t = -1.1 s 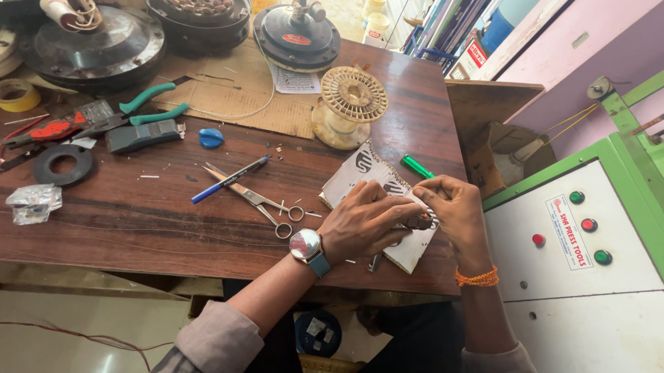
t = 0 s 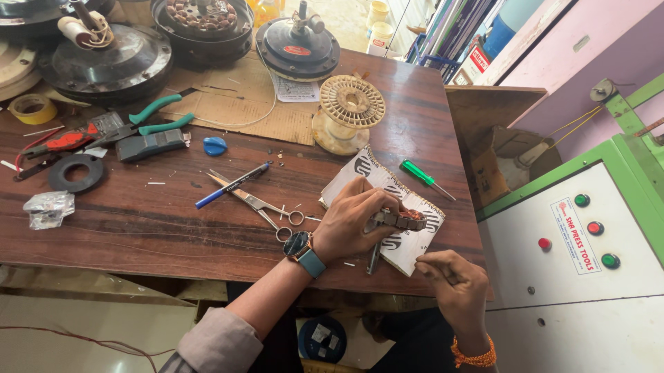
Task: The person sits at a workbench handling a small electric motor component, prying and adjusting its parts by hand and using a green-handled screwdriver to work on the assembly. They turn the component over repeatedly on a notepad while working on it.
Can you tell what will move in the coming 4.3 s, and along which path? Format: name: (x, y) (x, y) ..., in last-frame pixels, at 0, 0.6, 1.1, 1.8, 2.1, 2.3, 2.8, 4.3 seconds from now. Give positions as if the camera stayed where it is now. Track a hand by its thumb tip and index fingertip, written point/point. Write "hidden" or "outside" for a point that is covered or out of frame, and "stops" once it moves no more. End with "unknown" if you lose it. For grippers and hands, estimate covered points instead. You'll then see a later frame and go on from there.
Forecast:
green-handled screwdriver: (427, 179) (427, 179) (427, 179) (427, 179) (444, 166) (494, 208) (460, 210) (459, 200)
left hand: (394, 233)/(395, 208) (395, 233)/(405, 200) (392, 231)/(399, 209) (404, 238)/(393, 207) (403, 236)/(394, 206) (408, 236)/(397, 207) (407, 238)/(398, 209) (405, 234)/(410, 210)
right hand: (418, 264)/(421, 258) (390, 284)/(388, 278) (388, 289)/(385, 282) (446, 192)/(449, 181) (438, 171)/(446, 160) (492, 219)/(487, 198) (461, 216)/(450, 203) (454, 201)/(449, 195)

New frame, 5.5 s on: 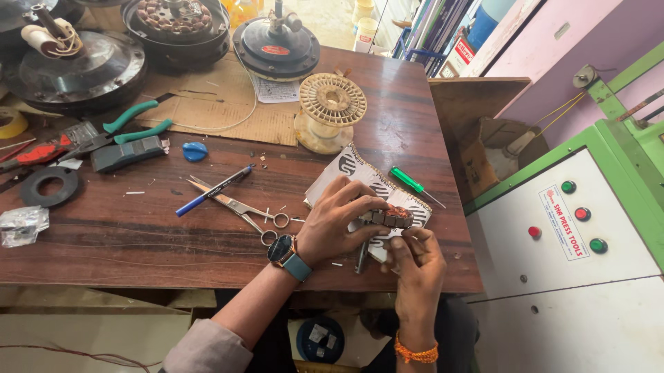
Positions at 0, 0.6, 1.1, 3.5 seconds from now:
left hand: (382, 233)/(386, 204) (381, 234)/(383, 205) (377, 232)/(382, 203) (371, 252)/(372, 240)
right hand: (396, 237)/(400, 232) (405, 252)/(411, 235) (398, 250)/(394, 236) (326, 239)/(329, 225)

